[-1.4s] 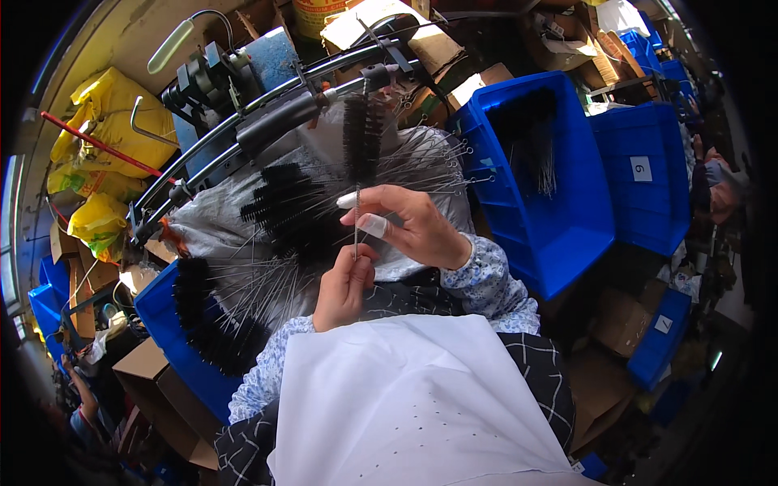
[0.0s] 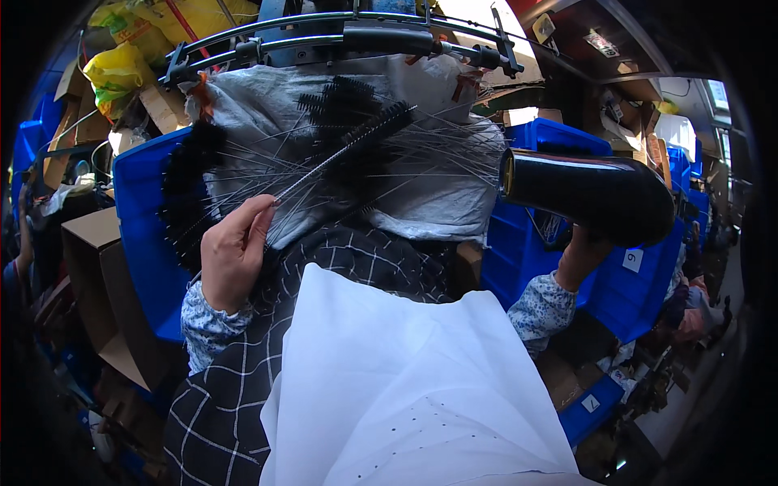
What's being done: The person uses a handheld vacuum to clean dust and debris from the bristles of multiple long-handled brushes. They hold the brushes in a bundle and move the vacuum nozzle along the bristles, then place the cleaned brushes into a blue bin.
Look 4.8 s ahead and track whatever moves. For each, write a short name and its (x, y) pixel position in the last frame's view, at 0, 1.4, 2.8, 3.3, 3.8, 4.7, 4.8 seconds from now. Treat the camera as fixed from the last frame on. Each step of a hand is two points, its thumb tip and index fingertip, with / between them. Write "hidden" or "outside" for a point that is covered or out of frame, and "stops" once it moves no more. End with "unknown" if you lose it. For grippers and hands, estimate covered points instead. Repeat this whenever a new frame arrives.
single black bristle brush with wire handle: (340, 152) (325, 154) (315, 140) (314, 139) (312, 141) (220, 160) (234, 144)
black hair-dryer-shaped handheld vacuum: (598, 194) (568, 184) (574, 166) (574, 167) (567, 168) (582, 91) (567, 74)
left hand: (268, 213)/(270, 204) (256, 227)/(260, 214) (252, 220)/(260, 221) (255, 220)/(258, 217) (254, 219)/(255, 217) (228, 160)/(234, 153) (242, 141)/(246, 138)
right hand: (578, 211)/(595, 200) (555, 197)/(584, 186) (558, 193)/(574, 183) (557, 193)/(575, 183) (555, 191)/(573, 180) (574, 116)/(584, 115) (550, 99)/(559, 95)

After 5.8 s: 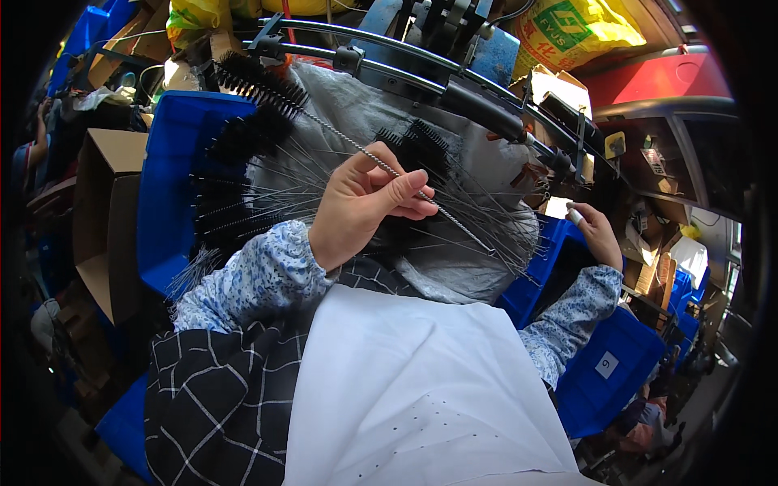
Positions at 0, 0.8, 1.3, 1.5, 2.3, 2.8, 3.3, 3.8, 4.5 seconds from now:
single black bristle brush with wire handle: (346, 139) (447, 156) (435, 164) (435, 163) (532, 86) (531, 82) (517, 62) (482, 39) (514, 58)
left hand: (415, 180)/(409, 185) (285, 153)/(302, 138) (317, 148)/(325, 156) (318, 142)/(327, 155) (191, 165)/(195, 165) (211, 165)/(214, 163) (212, 163)/(216, 160) (216, 159)/(220, 156) (221, 163)/(225, 159)
right hand: (570, 208)/(566, 200) (471, 172)/(468, 159) (459, 172)/(456, 158) (449, 178)/(451, 155) (500, 63)/(509, 55) (500, 58)/(502, 45) (511, 79)/(534, 64) (481, 63)/(498, 50) (508, 79)/(523, 64)

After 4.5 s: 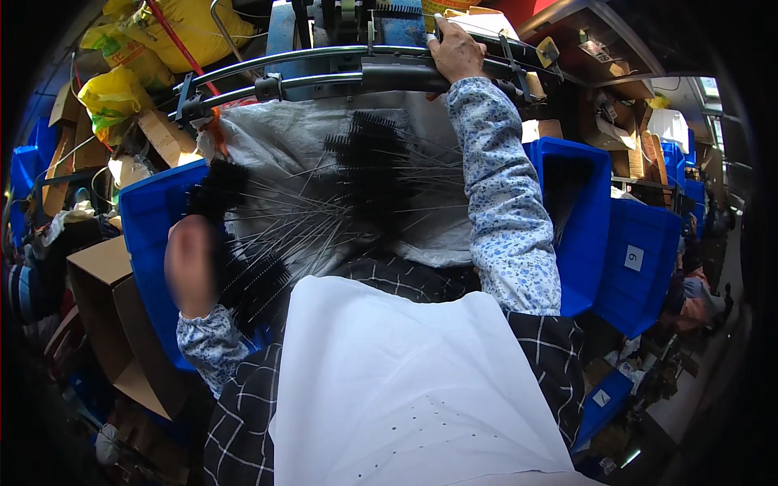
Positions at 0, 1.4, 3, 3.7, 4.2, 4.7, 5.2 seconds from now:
bundle of black wire-handled brushes: (399, 176) (399, 176) (399, 170) (405, 184) (430, 216) (475, 256) (565, 296)
left hand: (198, 227)/(201, 222) (203, 230)/(204, 224) outside outside (279, 363)/(272, 275) (346, 214)/(345, 209) (342, 206)/(339, 202)
right hand: (429, 36)/(436, 17) (452, 20)/(455, 15) (434, 200)/(448, 142) (455, 198)/(449, 167) (475, 248)/(478, 228) (514, 301)/(520, 280) (576, 298)/(576, 298)

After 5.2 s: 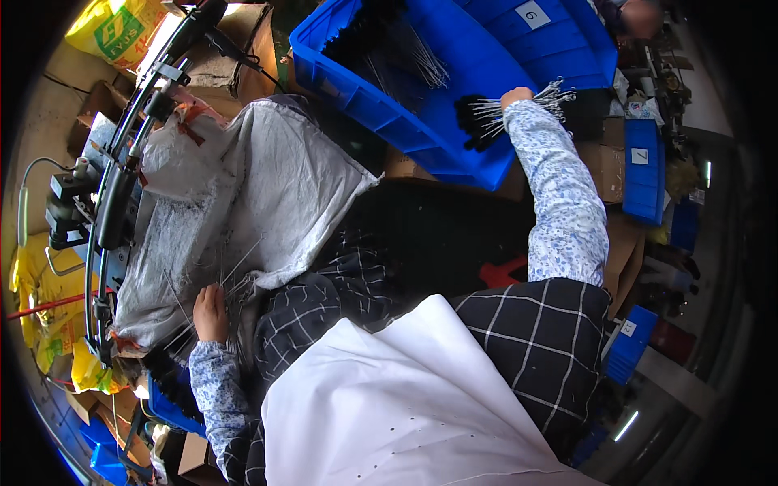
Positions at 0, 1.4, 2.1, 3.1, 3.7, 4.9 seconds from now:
bundle of black wire-handled brushes: (498, 115) (375, 69) hidden hidden hidden hidden
large bundle of black wire-handled brushes: (176, 352) (176, 352) (176, 352) (212, 368) (212, 367) (204, 442)
left hand: (219, 291)/(217, 288) (209, 308)/(208, 311) (254, 357)/(247, 342) (267, 393)/(269, 369) (246, 360)/(243, 353) (210, 406)/(190, 407)
right hand: (509, 108)/(510, 106) (390, 83)/(392, 63) (269, 109)/(257, 84) (189, 314)/(175, 313) (248, 323)/(208, 315) (222, 411)/(194, 404)

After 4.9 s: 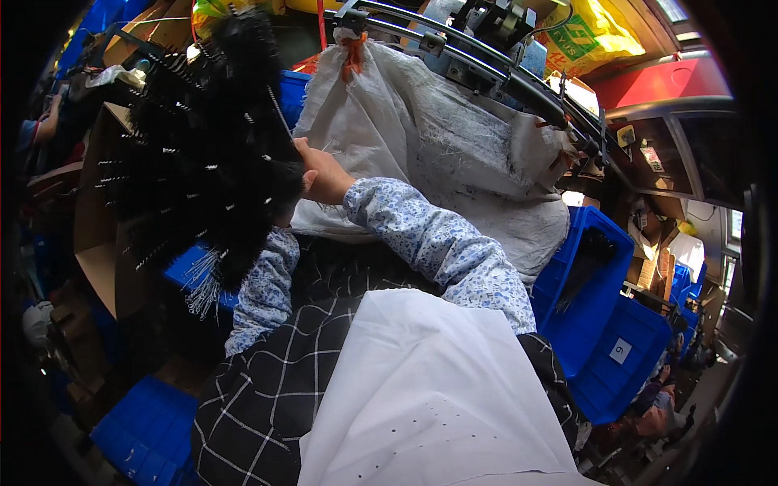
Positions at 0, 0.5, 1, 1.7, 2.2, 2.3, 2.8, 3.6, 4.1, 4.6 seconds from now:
black hair-dryer-shaped handheld vacuum: hidden hidden hidden (580, 127) (623, 240) (630, 267) (579, 208) (575, 183) (564, 179) (548, 185)
large bundle of black wire-handled brushes: (231, 152) (238, 137) (304, 151) (328, 147) (268, 104) (282, 113) (276, 154) (271, 169) (300, 172) (295, 175)
left hand: (306, 168)/(290, 136) (316, 156)/(310, 134) (318, 194)/(334, 176) (339, 208)/(339, 200) (287, 205)/(288, 196) (290, 214)/(294, 208) (274, 264)/(281, 253) (281, 262)/(276, 242) (315, 260)/(298, 215) (316, 257)/(298, 208)
right hand: (283, 181)/(284, 139) (299, 173)/(293, 139) (360, 219)/(374, 185) (567, 137)/(581, 148) (606, 254)/(606, 262) (609, 281)/(608, 287) (563, 237)/(581, 222) (546, 229)/(560, 217) (547, 223)/(555, 211) (545, 225)/(554, 207)

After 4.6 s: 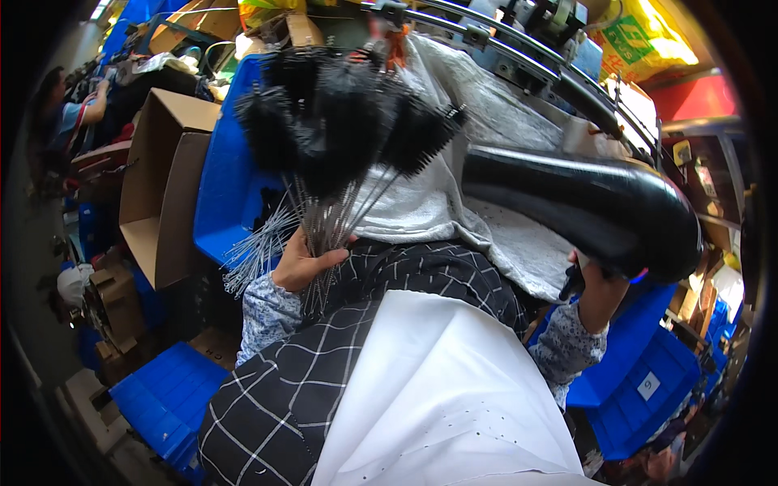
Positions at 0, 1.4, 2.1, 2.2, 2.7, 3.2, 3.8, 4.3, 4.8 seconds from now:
black hair-dryer-shaped handheld vacuum: (598, 207) (626, 198) (629, 177) (614, 199) (640, 191) (654, 175) (612, 207) (624, 194) (614, 200)
large bundle of black wire-handled brushes: (331, 170) (337, 153) (314, 151) (307, 143) (319, 136) (318, 128) (311, 120) (306, 120) (306, 128)
left hand: (347, 254)/(335, 203) (376, 256)/(350, 204) (357, 256)/(349, 215) (349, 246)/(337, 204) (337, 235)/(309, 188) (324, 217)/(297, 175) (293, 195)/(279, 169) (287, 194)/(280, 168) (274, 193)/(289, 157)
right hand: (589, 250)/(601, 232) (605, 244)/(618, 232) (603, 235)/(616, 218) (605, 234)/(617, 221) (618, 242)/(624, 232) (626, 234)/(635, 216) (600, 251)/(617, 235) (595, 247)/(607, 234) (584, 259)/(602, 245)

